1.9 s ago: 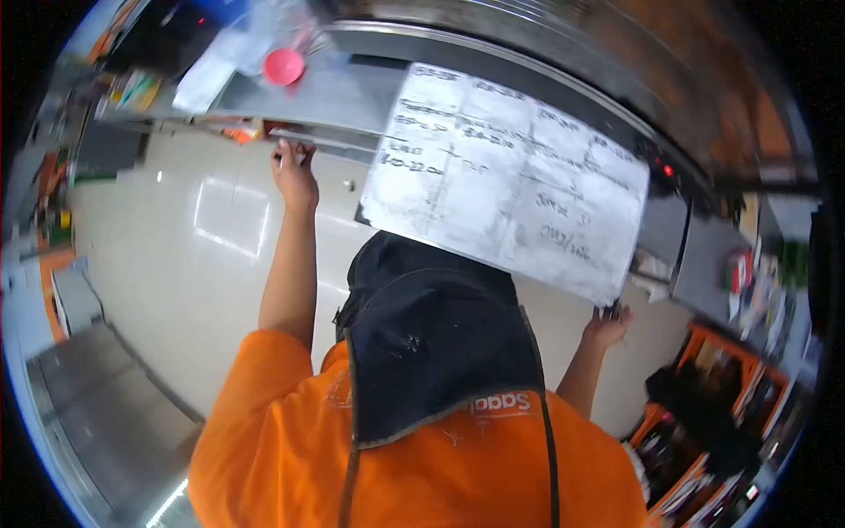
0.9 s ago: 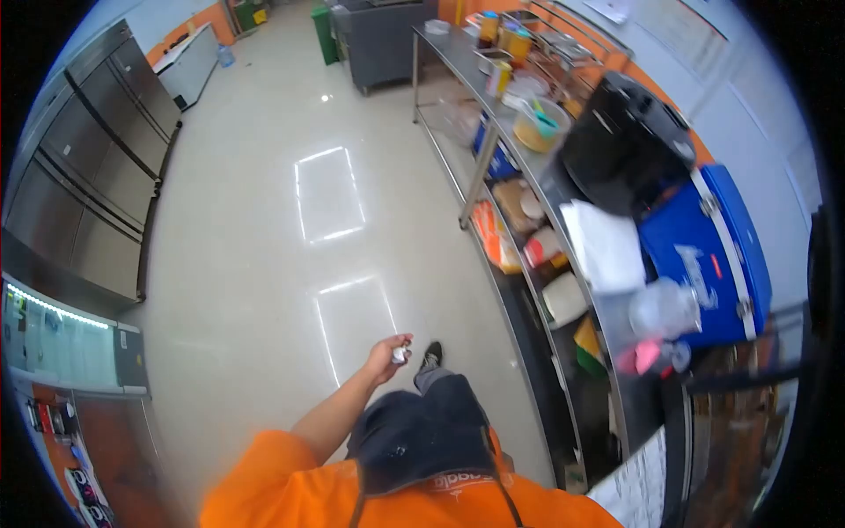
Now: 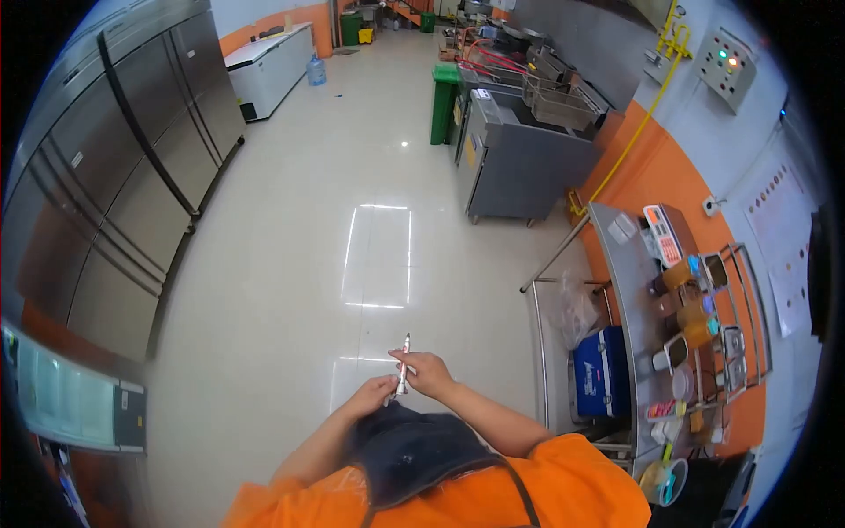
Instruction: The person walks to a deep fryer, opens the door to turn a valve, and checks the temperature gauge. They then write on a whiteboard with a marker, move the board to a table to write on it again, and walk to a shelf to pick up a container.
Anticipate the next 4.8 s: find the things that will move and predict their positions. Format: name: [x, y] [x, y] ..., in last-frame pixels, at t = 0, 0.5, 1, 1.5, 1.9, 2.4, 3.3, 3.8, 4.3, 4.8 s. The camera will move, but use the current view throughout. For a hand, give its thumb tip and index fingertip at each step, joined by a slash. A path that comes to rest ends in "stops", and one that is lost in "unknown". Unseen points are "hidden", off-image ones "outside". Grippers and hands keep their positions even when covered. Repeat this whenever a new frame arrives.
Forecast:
white marker pen: [404, 362] [383, 172] [307, 166] [358, 83] [374, 73] [390, 63] [400, 70] [404, 69] [411, 69] [396, 70]
small crumpled white tissue: [399, 391] [382, 187] [309, 169] [358, 86] hidden hidden hidden hidden hidden hidden
left hand: [397, 381]/[404, 393] [382, 179]/[384, 188] [303, 162]/[307, 163] [356, 82]/[359, 83] [354, 100]/[355, 102] [390, 61]/[391, 63] [402, 70]/[400, 71] [407, 69]/[404, 69] [412, 69]/[410, 70] [399, 70]/[397, 70]
right hand: [404, 370]/[395, 354] [393, 180]/[391, 158] [403, 88]/[403, 90] [449, 54]/[454, 58] [470, 56]/[470, 60] [465, 59]/[464, 59] [469, 37]/[469, 38] [473, 31]/[471, 34] [467, 66]/[471, 67] [472, 65]/[478, 67]

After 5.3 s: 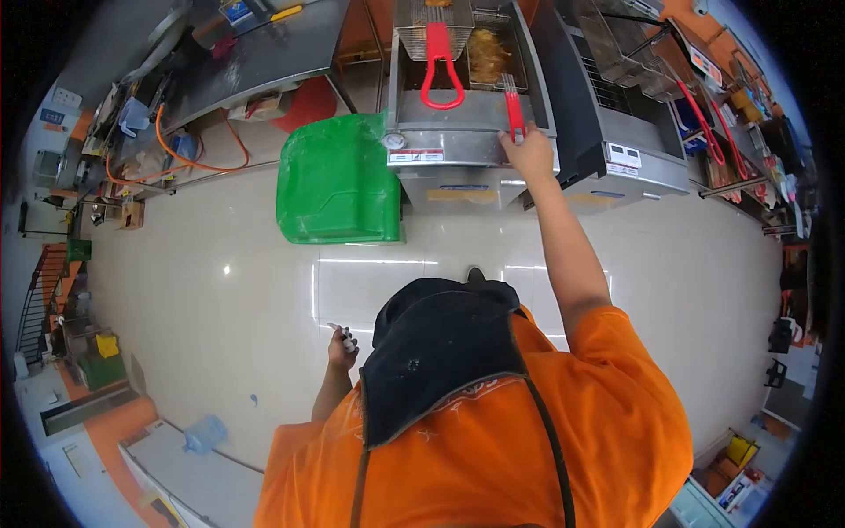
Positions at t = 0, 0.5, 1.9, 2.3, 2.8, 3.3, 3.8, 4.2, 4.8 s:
white marker pen: [339, 330] [340, 315] [452, 250] [441, 254] [456, 260] [451, 257] [449, 249] [426, 272] [375, 409]
steel fryer cabinet door: [462, 195] [462, 195] [420, 227] [438, 260] [446, 258] [447, 255] [450, 248] [461, 220] [466, 203]
small dark valve knob: hidden hidden hidden [459, 184] [463, 190] [467, 197] [491, 222] hidden hidden
left hand: [338, 328]/[346, 331] [346, 313]/[349, 324] [463, 269]/[462, 266] [444, 264]/[445, 261] [458, 266]/[453, 251] [458, 263]/[447, 254] [464, 256]/[461, 247] [447, 282]/[447, 279] [387, 416]/[392, 423]
right hand: [506, 138]/[531, 127] [550, 272]/[549, 283] [499, 268]/[496, 269] [457, 200]/[461, 202] [454, 181]/[457, 184] [455, 180]/[455, 184] [482, 225]/[479, 228] [536, 236]/[520, 236] [507, 221]/[524, 208]

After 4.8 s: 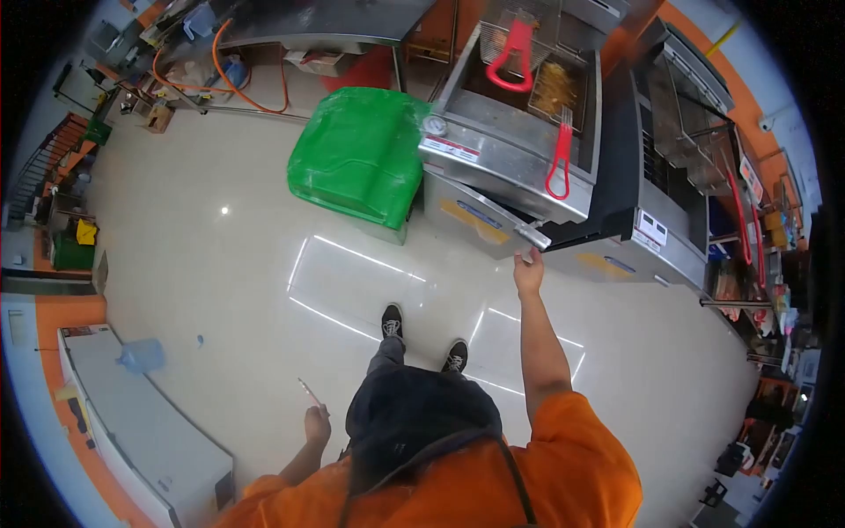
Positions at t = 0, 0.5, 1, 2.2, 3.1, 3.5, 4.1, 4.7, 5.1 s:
white marker pen: [312, 395] [260, 339] [269, 376] [267, 347] [267, 335] [271, 334] [265, 326] [270, 331] [273, 324]
round dial thermometer: [434, 125] [434, 125] [438, 115] [455, 119] [450, 117] [462, 115] [452, 113] stops
left hand: [322, 406]/[324, 416] [268, 346]/[274, 354] [277, 377]/[287, 387] [277, 349]/[282, 362] [277, 338]/[284, 349] [279, 336]/[285, 347] [272, 328]/[281, 337] [280, 334]/[285, 345] [283, 328]/[288, 338]
right hand: [516, 252]/[536, 247] [458, 179]/[466, 175] [440, 108]/[446, 108] [463, 108]/[466, 109] [430, 118]/[461, 105] [454, 126]/[456, 104] [445, 121]/[441, 96] [444, 121]/[457, 96] [429, 251]/[433, 252]

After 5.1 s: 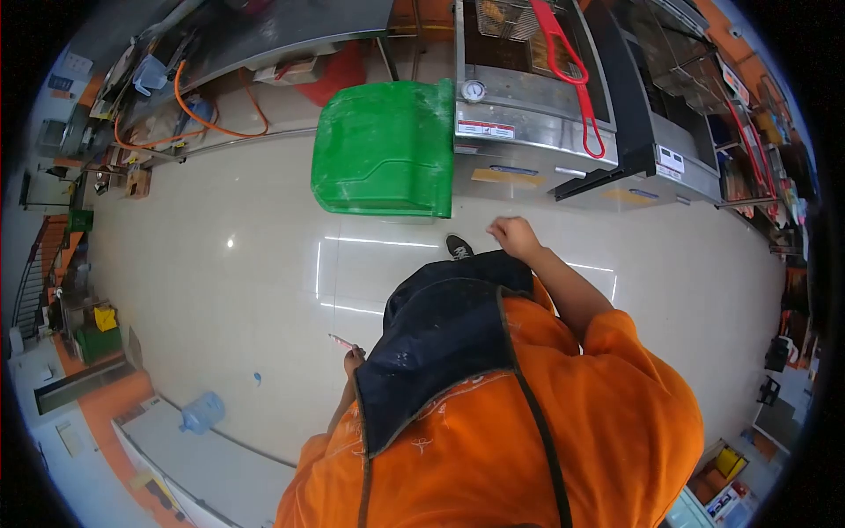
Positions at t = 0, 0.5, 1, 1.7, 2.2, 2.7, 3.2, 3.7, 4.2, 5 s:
white marker pen: [343, 342] [341, 333] [344, 330] [346, 330] [348, 332] [349, 329] [350, 326] [355, 348] [401, 394] [408, 373]
left hand: [355, 343]/[362, 350] [352, 334]/[359, 343] [355, 333]/[362, 342] [356, 331]/[362, 340] [358, 333]/[363, 344] [359, 331]/[362, 340] [359, 328]/[362, 337] [364, 350]/[371, 357] [409, 396]/[412, 404] [420, 374]/[424, 384]
right hand: [492, 231]/[494, 231] [543, 276]/[547, 277] [529, 270]/[532, 270] [530, 269]/[534, 265] [526, 260]/[533, 268] [526, 265]/[533, 270] [532, 265]/[538, 269] [556, 221]/[553, 230] [543, 275]/[547, 273] [551, 292]/[563, 299]

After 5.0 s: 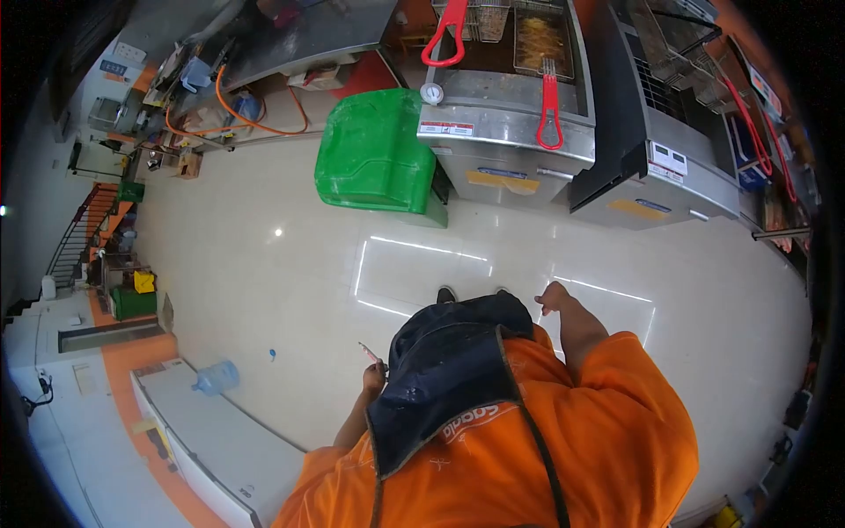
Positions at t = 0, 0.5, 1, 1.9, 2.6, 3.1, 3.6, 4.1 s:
white marker pen: [371, 355] [371, 356] [371, 350] [371, 350] [372, 352] [372, 353] [375, 351] [369, 318]
left hand: [381, 358]/[386, 369] [378, 358]/[384, 369] [379, 355]/[384, 365] [380, 355]/[385, 367] [382, 355]/[385, 367] [381, 357]/[385, 368] [384, 357]/[383, 370] [373, 322]/[377, 332]
right hand: [535, 301]/[547, 310] [544, 298]/[547, 291] [545, 299]/[542, 288] [548, 305]/[543, 296] [548, 308]/[550, 303] [547, 306]/[547, 301] [532, 305]/[543, 316] [529, 359]/[534, 356]

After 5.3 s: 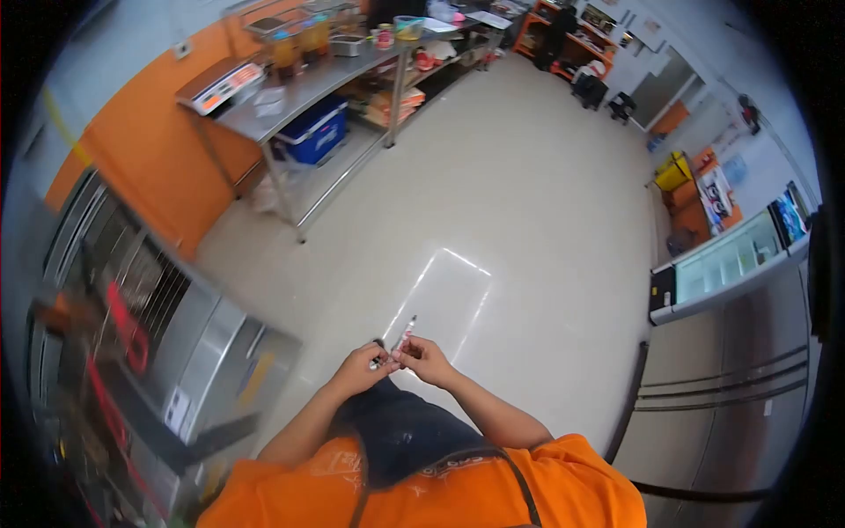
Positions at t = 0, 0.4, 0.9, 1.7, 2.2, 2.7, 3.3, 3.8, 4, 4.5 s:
white marker pen: [403, 338] [551, 182] [531, 104] hidden hidden [531, 34] [494, 9] stops
small crumpled white tissue: [376, 363] [438, 193] [470, 107] [540, 21] hidden hidden hidden hidden hidden hidden
left hand: [395, 367]/[385, 363] [488, 181]/[486, 188] [472, 102]/[473, 105] [545, 23]/[545, 21] [544, 3]/[543, 0] [473, 11]/[471, 12] stops
right hand: [396, 356]/[396, 356] [540, 181]/[539, 185] [531, 107]/[533, 105] [544, 136]/[547, 140] [541, 50]/[541, 53] [528, 33]/[528, 34] [492, 11]/[493, 10] stops

